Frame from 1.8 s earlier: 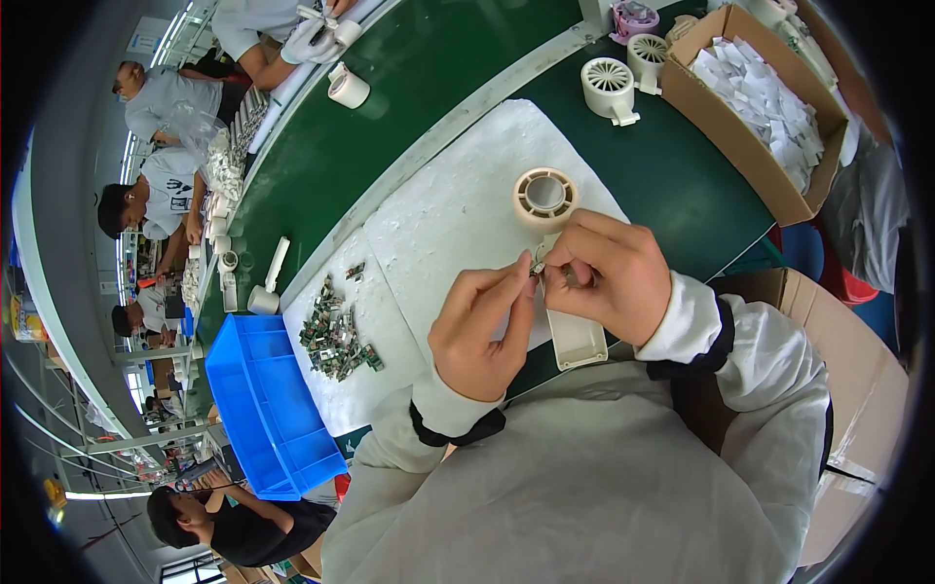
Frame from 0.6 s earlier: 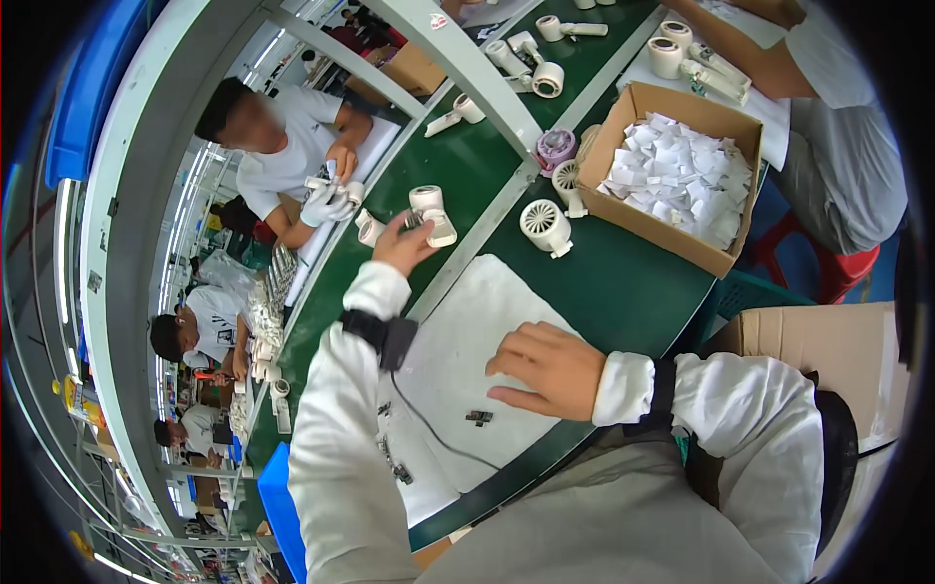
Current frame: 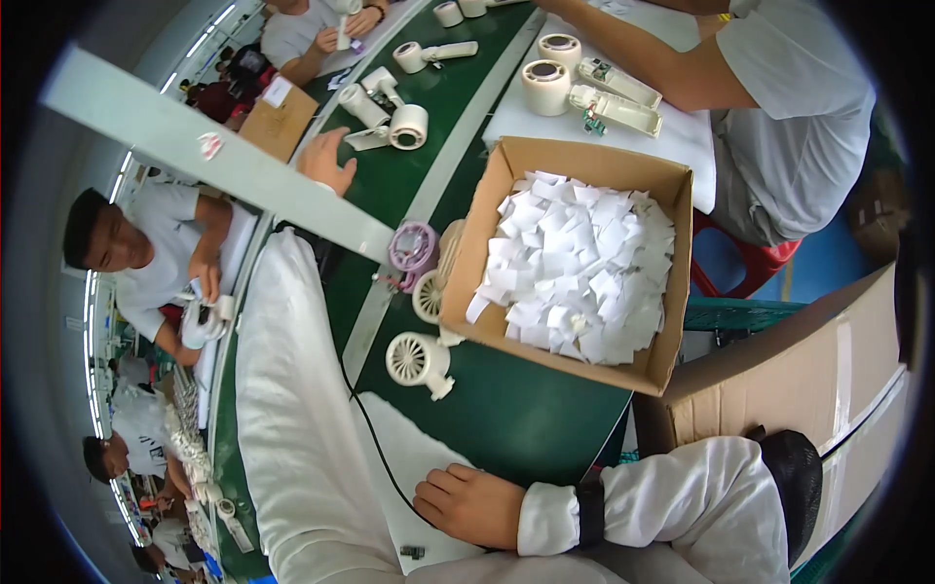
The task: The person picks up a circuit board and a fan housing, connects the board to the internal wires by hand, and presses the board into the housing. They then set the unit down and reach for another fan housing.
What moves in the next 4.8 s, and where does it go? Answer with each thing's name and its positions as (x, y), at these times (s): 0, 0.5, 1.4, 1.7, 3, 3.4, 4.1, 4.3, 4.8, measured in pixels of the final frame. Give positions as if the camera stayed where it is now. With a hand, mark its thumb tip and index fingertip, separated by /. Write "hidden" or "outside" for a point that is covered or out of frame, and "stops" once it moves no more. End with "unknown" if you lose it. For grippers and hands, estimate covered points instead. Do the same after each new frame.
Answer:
cream fan housing: (394, 131) (369, 145) (260, 427) (410, 483) (462, 473) (458, 471) (453, 461) (461, 458) (465, 458)
small green circuit board: (413, 552) (413, 552) (413, 552) (413, 552) (413, 552) (413, 552) (393, 521) (402, 520) (423, 528)
left hand: (355, 161)/(349, 130) (339, 188)/(328, 180) (254, 450)/(255, 457) (375, 521)/(395, 518) (463, 535)/(445, 540) (411, 549)/(399, 531) (400, 518)/(394, 495) (411, 515)/(403, 493) (431, 522)/(427, 499)
right hand: (443, 517)/(426, 501) (451, 493)/(434, 477) (443, 479)/(415, 456) (439, 486)/(400, 452) (469, 525)/(458, 516) (457, 514)/(441, 512) stops

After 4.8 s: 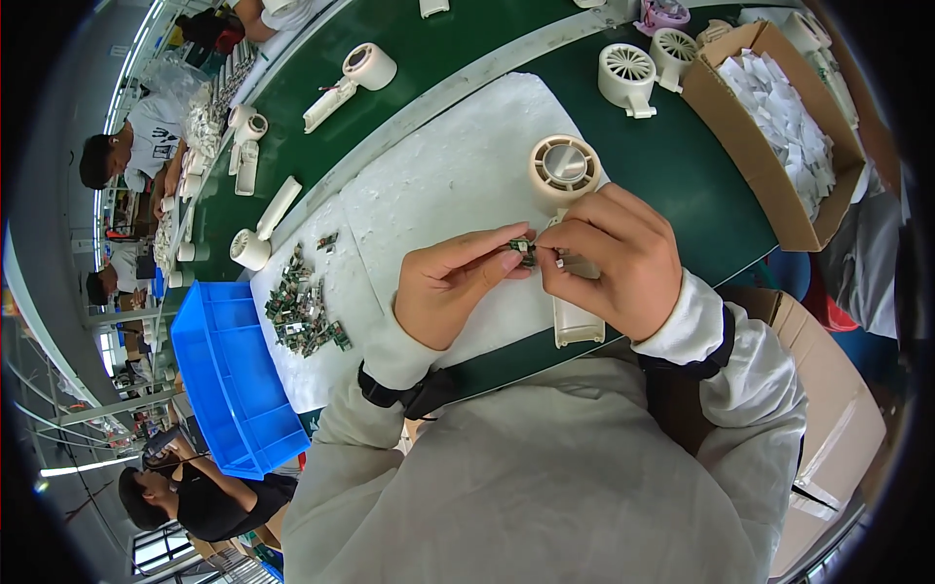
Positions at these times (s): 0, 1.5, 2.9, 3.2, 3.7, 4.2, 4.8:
cream fan housing: (570, 219) (570, 219) (584, 219) (437, 108) (365, 7) stops
cream fan housing: (352, 82) (352, 82) (352, 82) (352, 82) (352, 82) (567, 57) (577, 221)
small green circuit board: (523, 251) (507, 245) (524, 228) (384, 98) hidden hidden hidden
left hand: (510, 262)/(521, 229) (500, 257)/(513, 224) (545, 267)/(520, 175) (385, 120)/(407, 93) (388, 36)/outside (519, 96)/(485, 68) (518, 251)/(499, 251)
right hand: (559, 261)/(556, 246) (553, 266)/(533, 253) (554, 237)/(555, 221) (559, 222)/(574, 190) (527, 234)/(539, 217) (550, 203)/(549, 152) (539, 255)/(534, 237)

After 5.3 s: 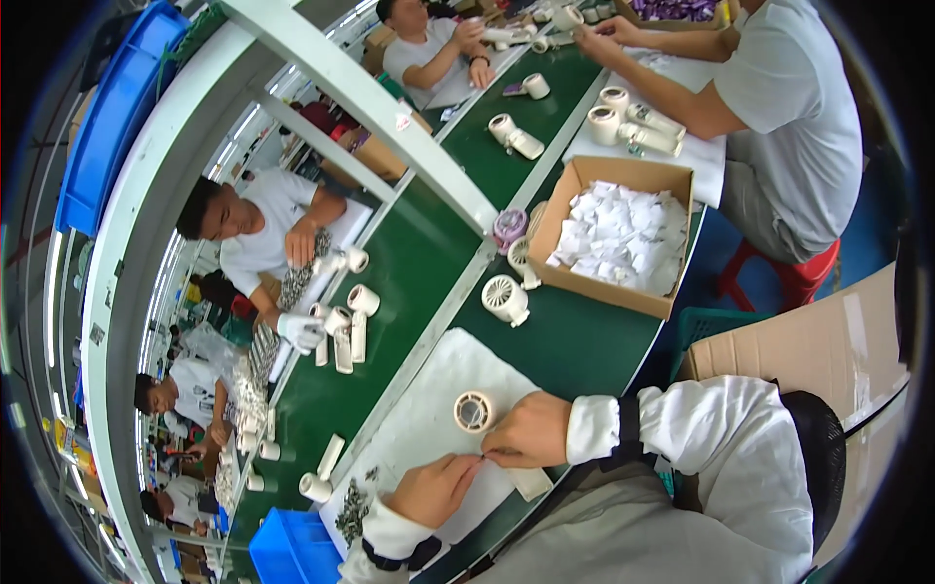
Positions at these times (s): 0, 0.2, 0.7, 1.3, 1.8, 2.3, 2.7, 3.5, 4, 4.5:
cream fan housing: (488, 431) (490, 428) (495, 426) (500, 429) (507, 426) (501, 430) (498, 430) (493, 434) (481, 434) (481, 434)
small green circuit board: hidden hidden hidden hidden (365, 484) (395, 472) (408, 463) (469, 459) (482, 455) (490, 456)
left hand: (471, 471)/(468, 461) (397, 472)/(386, 452) (366, 490)/(359, 472) (362, 493)/(361, 484) (373, 492)/(371, 476) (402, 476)/(401, 455) (407, 473)/(407, 454) (467, 462)/(465, 450) (479, 464)/(476, 439) (483, 470)/(483, 449)

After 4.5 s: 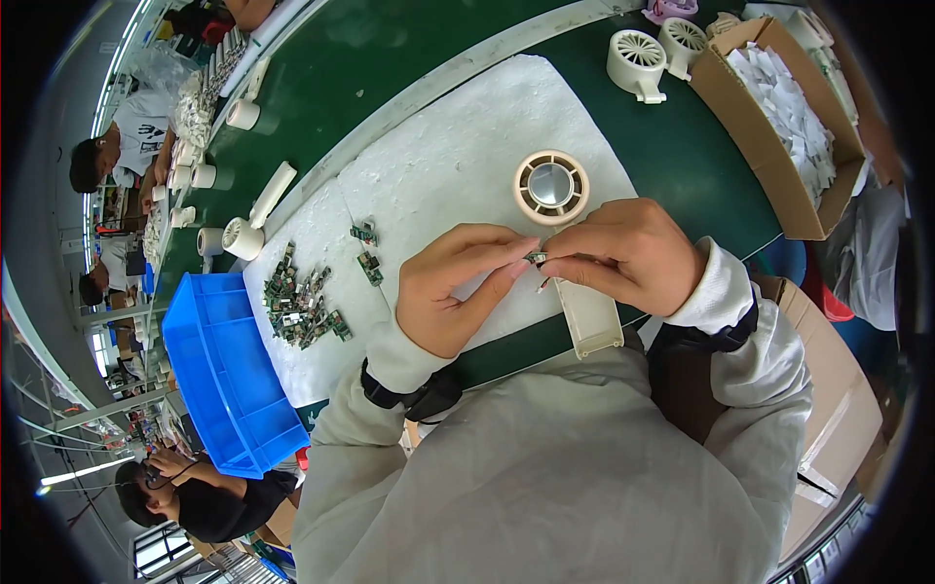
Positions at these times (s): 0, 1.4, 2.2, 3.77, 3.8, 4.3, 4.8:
cream fan housing: (564, 234) (564, 234) (564, 234) outside outside stops
small green circuit board: (536, 257) (511, 261) (526, 260) hidden hidden hidden hidden
left hand: (513, 272)/(531, 241) (518, 255)/(534, 234) (518, 265)/(531, 230) (448, 6)/outside outside outside outside
right hand: (560, 274)/(557, 260) (556, 266)/(551, 242) (561, 253)/(562, 242) (540, 228)/(549, 211) (539, 232)/(549, 217) (524, 221)/(539, 211) (527, 223)/(541, 205)

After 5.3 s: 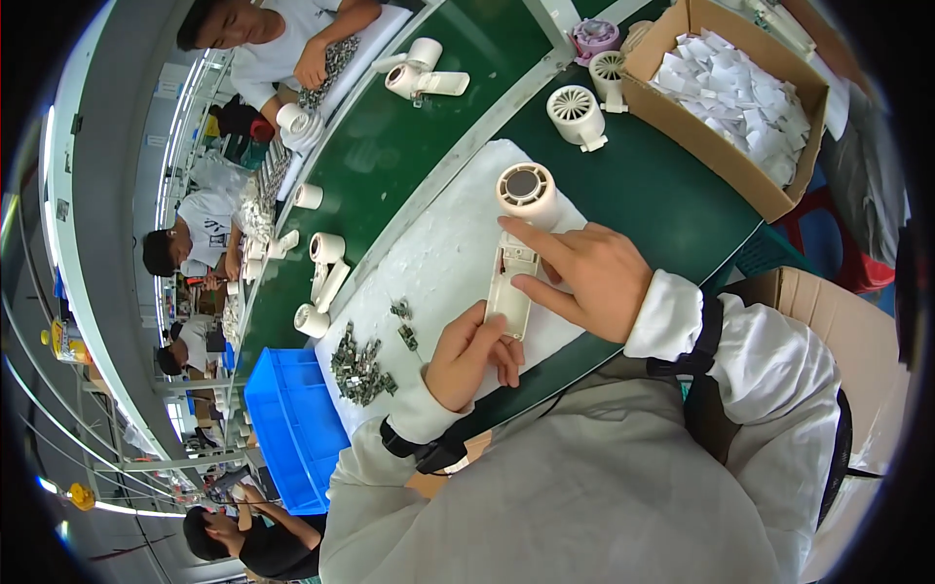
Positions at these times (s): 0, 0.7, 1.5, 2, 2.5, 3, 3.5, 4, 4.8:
cream fan housing: (517, 241) (524, 265) (529, 272) (530, 281) (538, 276) (548, 262) (544, 272) stops
small green circuit board: (408, 337) (408, 337) (408, 337) (407, 345) (451, 330) (509, 287) (518, 292) stops
left hand: (499, 316)/(514, 328) (516, 296)/(497, 298) (465, 353)/(459, 350) (423, 353)/(407, 333) (440, 334)/(444, 320) (502, 295)/(502, 271) (514, 305)/(519, 275) (506, 312)/(513, 285) (513, 309)/(519, 281)
right hand: (529, 280)/(510, 222) (532, 298)/(521, 276) (530, 298)/(531, 287) (538, 307)/(536, 295) (540, 309)/(536, 301) (548, 297)/(540, 286) (550, 292)/(540, 282) stops

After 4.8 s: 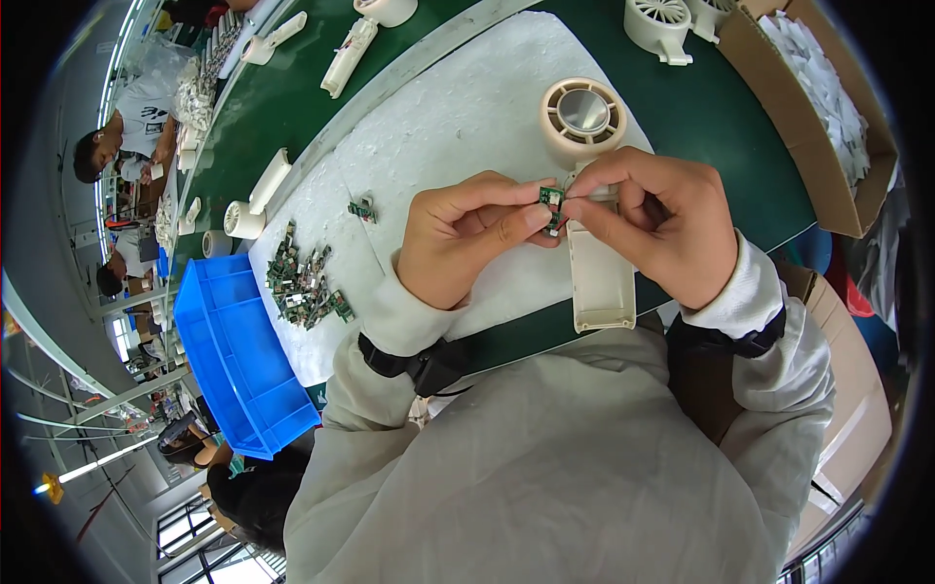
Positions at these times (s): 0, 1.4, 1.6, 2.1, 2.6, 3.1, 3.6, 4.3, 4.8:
cream fan housing: (593, 190) (593, 190) (593, 190) (593, 190) (593, 190) (504, 131) (337, 8) outside outside
cream fan housing: (365, 32) (365, 32) (365, 32) (365, 32) (365, 32) (365, 32) (365, 32) outside (601, 162)
small green circuit board: (551, 209) (570, 216) (568, 221) (571, 220) (616, 185) (457, 136) hidden hidden outside
left hand: (533, 226)/(550, 191) (547, 226)/(560, 186) (546, 236)/(559, 195) (539, 229)/(548, 191) (540, 215)/(561, 176) (432, 153)/(456, 115) (358, 14)/outside (483, 6)/(473, 9) (532, 206)/(514, 208)
right hand: (583, 216)/(582, 193) (598, 223)/(606, 207) (596, 224)/(605, 212) (587, 213)/(593, 198) (585, 209)/(590, 194) (587, 196)/(611, 192) (560, 214)/(599, 214) (578, 183)/(585, 125) (564, 214)/(555, 181)

